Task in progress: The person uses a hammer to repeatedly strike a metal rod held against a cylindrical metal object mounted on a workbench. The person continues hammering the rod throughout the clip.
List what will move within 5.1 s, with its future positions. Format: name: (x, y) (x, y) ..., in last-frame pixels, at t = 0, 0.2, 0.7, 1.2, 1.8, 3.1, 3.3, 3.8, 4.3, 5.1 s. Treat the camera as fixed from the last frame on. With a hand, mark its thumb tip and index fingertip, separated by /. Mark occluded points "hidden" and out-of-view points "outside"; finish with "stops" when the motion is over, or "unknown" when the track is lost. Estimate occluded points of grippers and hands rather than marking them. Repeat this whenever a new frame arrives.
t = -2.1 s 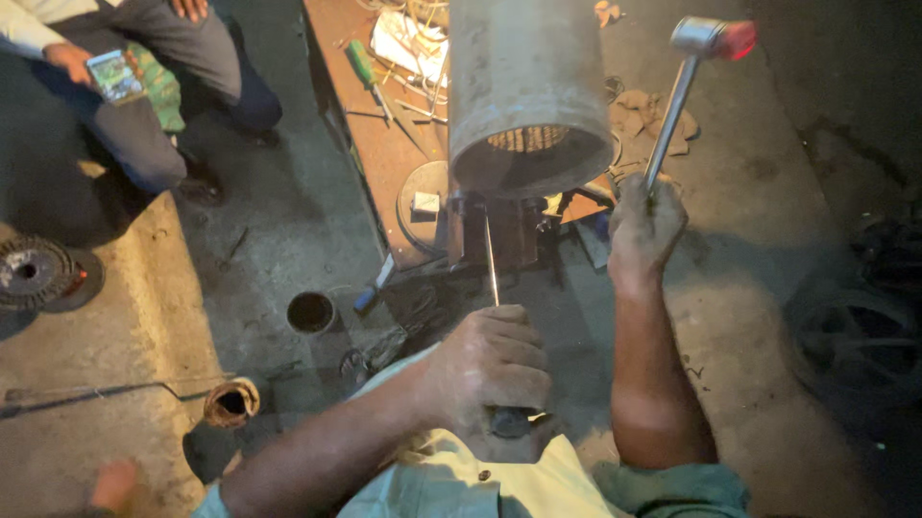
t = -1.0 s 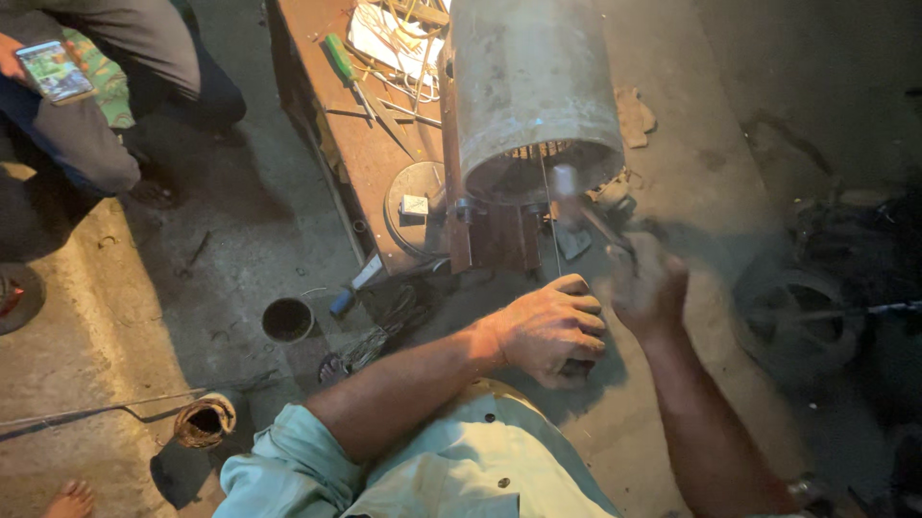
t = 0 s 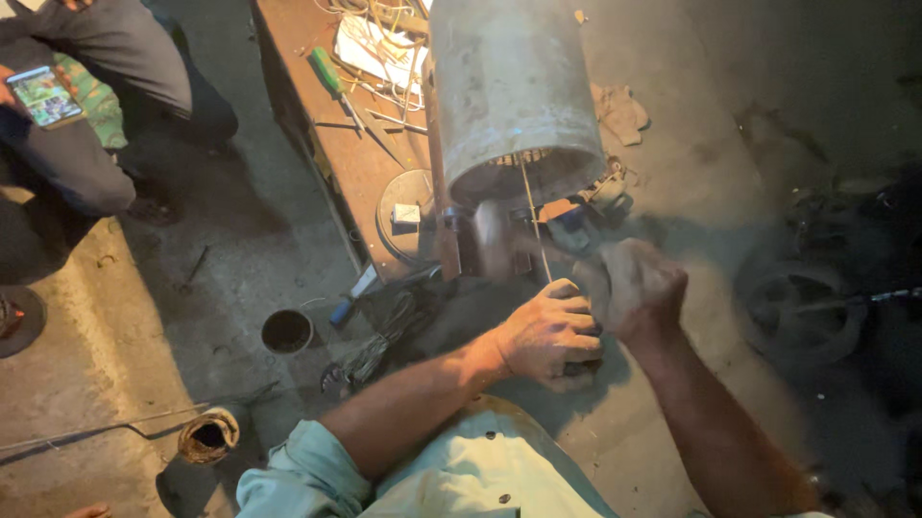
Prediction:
metal hammer with red tip: (540, 250) (547, 199) (532, 232) (545, 223) (508, 217) (523, 217) (529, 195) (514, 186) (527, 226) (572, 78)
long thin metal rod with dark handle: (542, 250) (539, 255) (533, 251) (530, 258) (537, 260) (545, 245) (538, 247) (527, 253) (529, 254) (510, 240)
left hand: (586, 377)/(587, 355) (586, 376)/(584, 358) (581, 377)/(574, 361) (579, 384)/(583, 363) (588, 369)/(577, 357) (602, 350)/(592, 336) (590, 361)/(586, 337) (580, 355)/(574, 340) (583, 354)/(572, 342) (548, 344)/(524, 334)
right hand: (584, 252)/(606, 257) (582, 240)/(604, 245) (576, 238)/(599, 240) (586, 232)/(606, 236) (578, 242)/(607, 243) (583, 233)/(607, 226) (578, 213)/(601, 214) (567, 213)/(588, 217) (577, 225)/(590, 222) (535, 128)/(562, 156)

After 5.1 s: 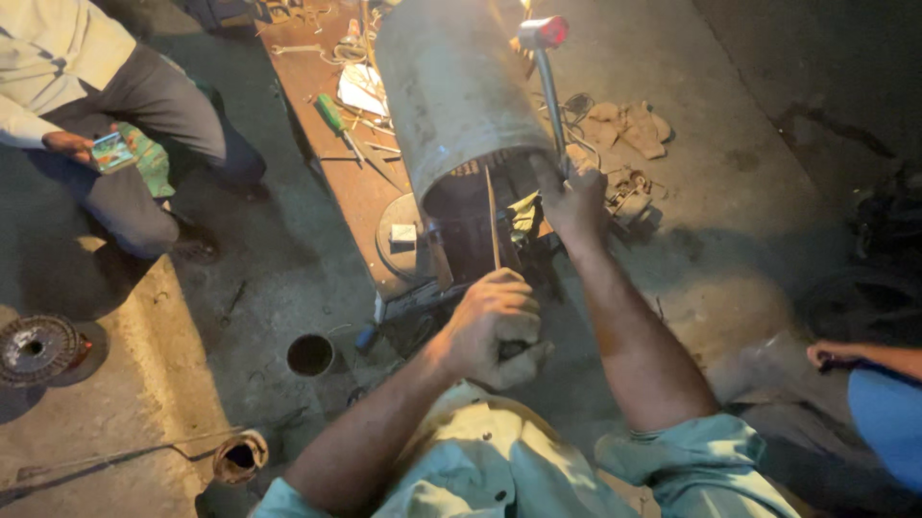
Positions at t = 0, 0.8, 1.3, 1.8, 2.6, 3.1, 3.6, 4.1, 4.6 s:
metal hammer with red tip: (550, 94) (563, 120) (617, 170) (544, 260) (518, 265) (507, 237) (505, 294) (549, 242) (550, 239)
long thin metal rod with dark handle: (496, 250) (492, 279) (507, 268) (508, 274) (503, 278) (510, 283) (512, 283) (514, 279) (510, 271)
left hand: (540, 352)/(514, 343) (503, 394)/(498, 372) (522, 417)/(524, 393) (513, 393)/(516, 370) (511, 397)/(522, 375) (518, 399)/(518, 376) (519, 401)/(517, 379) (522, 401)/(525, 376) (520, 387)/(510, 365)
right hand: (519, 143)/(551, 168) (530, 172)/(556, 170) (606, 214)/(595, 236) (575, 280)/(589, 283) (556, 278)/(571, 279) (557, 286)/(567, 273) (553, 302)/(570, 276) (590, 295)/(605, 283) (584, 278)/(598, 256)

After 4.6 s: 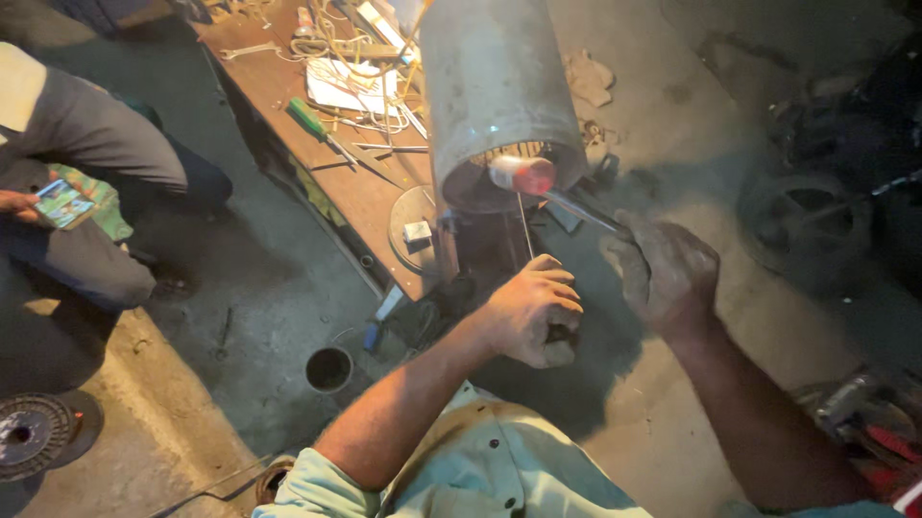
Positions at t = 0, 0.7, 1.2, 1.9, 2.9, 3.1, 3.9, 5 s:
metal hammer with red tip: (569, 204) (598, 201) (598, 197) (614, 253) (632, 213) (623, 201) (562, 198) (533, 202)
long thin metal rod with dark handle: (527, 242) (525, 244) (508, 192) (519, 253) (550, 225) (556, 234) (540, 249) (517, 257)
left hand: (560, 349)/(548, 330) (558, 352)/(556, 334) (570, 267)/(534, 275) (566, 350)/(562, 340) (590, 335)/(589, 314) (595, 347)/(600, 324) (571, 365)/(568, 344) (538, 370)/(527, 354)
right hand: (610, 235)/(619, 211) (614, 250)/(627, 258) (609, 243)/(615, 238) (610, 287)/(612, 296) (649, 258)/(645, 267) (644, 240)/(646, 246) (590, 225)/(608, 231) (585, 244)/(592, 240)

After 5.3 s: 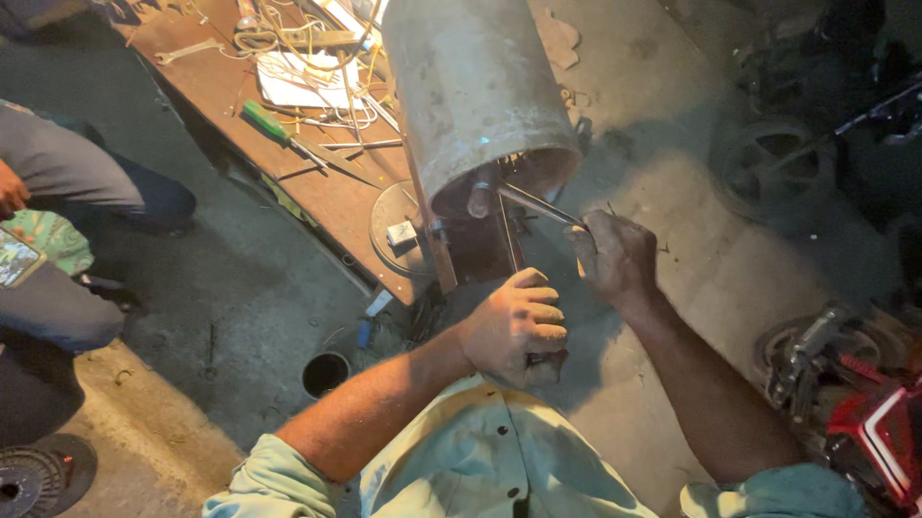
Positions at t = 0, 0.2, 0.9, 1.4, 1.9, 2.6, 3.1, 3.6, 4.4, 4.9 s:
metal hammer with red tip: (526, 200) (521, 208) (513, 208) (524, 189) (519, 188) (526, 177) (539, 223) (574, 208) (600, 183) (588, 181)
long thin metal rod with dark handle: (513, 252) (514, 254) (519, 244) (518, 244) (521, 247) (518, 247) (533, 274) (555, 270) (552, 230) (559, 230)
left hand: (558, 364)/(542, 349) (566, 351)/(549, 345) (579, 346)/(558, 338) (586, 340)/(572, 331) (595, 340)/(575, 330) (594, 327)/(574, 327) (615, 365)/(577, 367) (623, 401)/(591, 391) (611, 341)/(600, 321) (630, 339)/(623, 314)
right hand: (569, 227)/(585, 228) (570, 234)/(583, 234) (553, 224)/(572, 232) (568, 216)/(580, 218) (561, 216)/(584, 223) (571, 215)/(597, 224) (583, 248)/(599, 256) (603, 242)/(607, 252) (607, 212)/(610, 225) (595, 205)/(604, 214)

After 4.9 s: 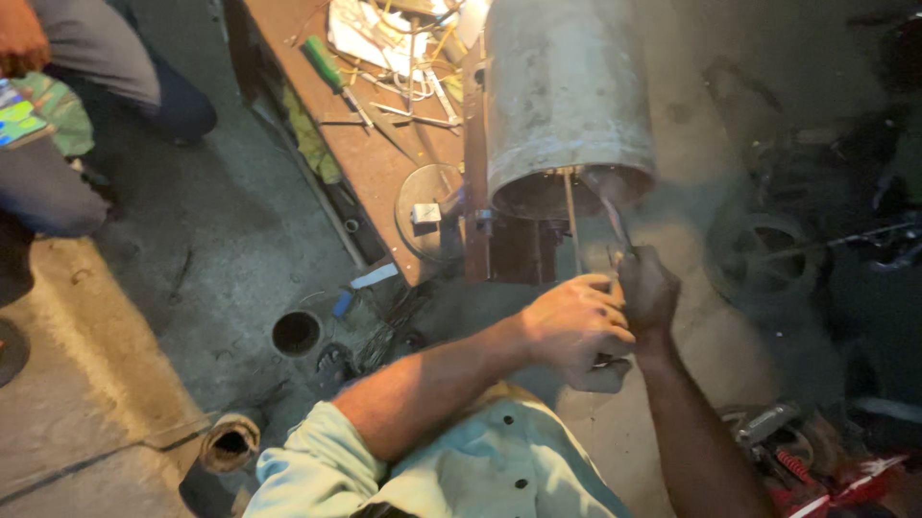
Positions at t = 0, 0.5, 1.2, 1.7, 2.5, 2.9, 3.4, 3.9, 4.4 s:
metal hammer with red tip: (615, 219) (646, 251) (653, 243) (616, 211) (654, 235) (668, 254) (685, 268) (649, 259) (581, 240)
long thin metal rod with dark handle: (578, 256) (577, 256) (577, 253) (576, 260) (569, 260) (559, 269) (574, 298) (566, 265) (561, 269)
left hand: (617, 380)/(617, 354) (614, 379)/(600, 355) (616, 378)/(599, 354) (623, 365)/(601, 350) (595, 377)/(588, 360) (594, 371)/(581, 360) (602, 457)/(601, 432) (601, 399)/(575, 371) (584, 392)/(591, 370)
right hand: (617, 243)/(620, 255) (624, 249)/(635, 260) (651, 259)/(652, 251) (641, 265)/(643, 264) (656, 272)/(655, 288) (670, 286)/(667, 308) (679, 302)/(669, 319) (658, 293)/(653, 298) (623, 274)/(644, 280)

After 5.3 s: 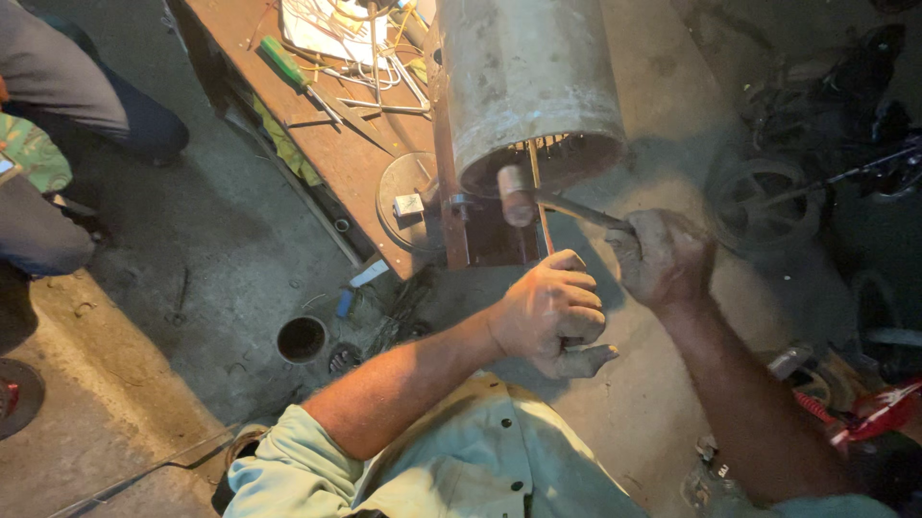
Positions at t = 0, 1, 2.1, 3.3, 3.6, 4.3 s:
metal hammer with red tip: (562, 206) (562, 192) (542, 197) (601, 182) (555, 186) (579, 180)
left hand: (606, 358)/(564, 336) (630, 336)/(589, 327) (627, 329)/(586, 322) (610, 328)/(576, 314) (607, 331)/(578, 316) (598, 326)/(581, 312)
right hand: (607, 225)/(630, 225) (658, 226)/(661, 205) (649, 227)/(639, 193) (679, 230)/(666, 178) (634, 225)/(630, 196) (662, 219)/(658, 197)

